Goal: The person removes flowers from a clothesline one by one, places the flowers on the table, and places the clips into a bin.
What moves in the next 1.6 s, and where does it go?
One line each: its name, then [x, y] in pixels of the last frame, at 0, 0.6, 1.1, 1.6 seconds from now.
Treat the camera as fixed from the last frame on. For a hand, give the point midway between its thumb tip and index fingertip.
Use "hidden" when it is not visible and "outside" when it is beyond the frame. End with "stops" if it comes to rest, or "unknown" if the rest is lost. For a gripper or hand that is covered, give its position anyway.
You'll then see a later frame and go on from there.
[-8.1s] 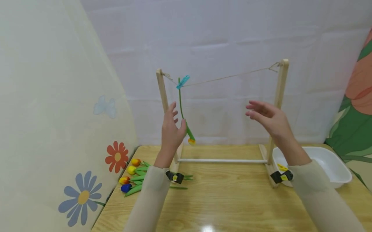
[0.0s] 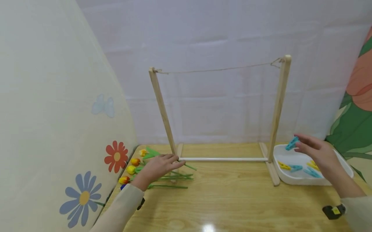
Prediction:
blue clothespin: [292, 144] [303, 147] [306, 149] [309, 151]
left hand: [166, 163] [163, 166] [160, 168] [158, 168]
right hand: [281, 139] [290, 142] [292, 144] [295, 144]

